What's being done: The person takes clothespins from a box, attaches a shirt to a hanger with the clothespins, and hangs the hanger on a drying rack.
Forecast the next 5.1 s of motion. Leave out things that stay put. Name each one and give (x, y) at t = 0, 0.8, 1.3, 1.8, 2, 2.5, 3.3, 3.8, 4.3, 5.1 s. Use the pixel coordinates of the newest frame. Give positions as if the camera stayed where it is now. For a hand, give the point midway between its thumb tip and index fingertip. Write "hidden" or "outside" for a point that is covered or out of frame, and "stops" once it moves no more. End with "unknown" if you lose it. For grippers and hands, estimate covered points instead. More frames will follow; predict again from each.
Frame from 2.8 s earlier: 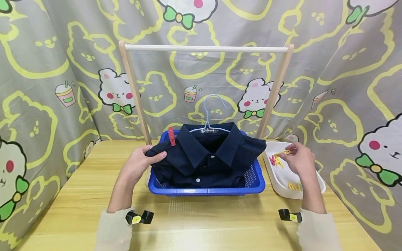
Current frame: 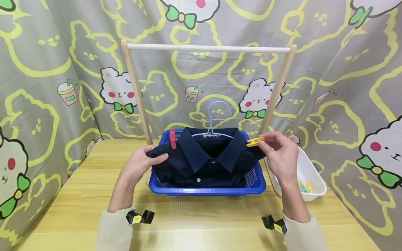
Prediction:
yellow clothespin: (255, 142) (253, 140) (252, 139) (252, 139) (252, 138) (252, 135) (253, 131) stops
left hand: (162, 158) (162, 159) (162, 158) (162, 158) (162, 158) (160, 155) (159, 148) (160, 148) (159, 149) (160, 146)
right hand: (262, 139) (259, 138) (255, 136) (255, 134) (258, 133) (268, 133) (273, 133) (283, 106) (274, 97) (273, 98)

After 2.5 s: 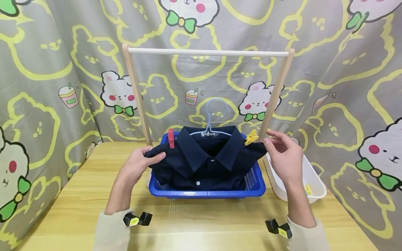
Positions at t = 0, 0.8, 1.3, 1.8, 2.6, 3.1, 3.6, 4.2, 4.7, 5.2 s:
navy shirt on a light blue hanger with a red clothespin: (207, 160) (207, 156) (206, 156) (207, 157) (207, 156) (204, 144) (202, 133) (203, 127) (204, 132) (205, 134)
yellow clothespin: (251, 137) (252, 134) (252, 134) (253, 135) (253, 133) (248, 109) (247, 89) (245, 80) (245, 87) (245, 88)
left hand: (160, 158) (158, 151) (160, 151) (159, 152) (160, 148) (156, 129) (154, 109) (159, 95) (163, 104) (169, 114)
right hand: (267, 135) (272, 136) (282, 109) (273, 99) stops

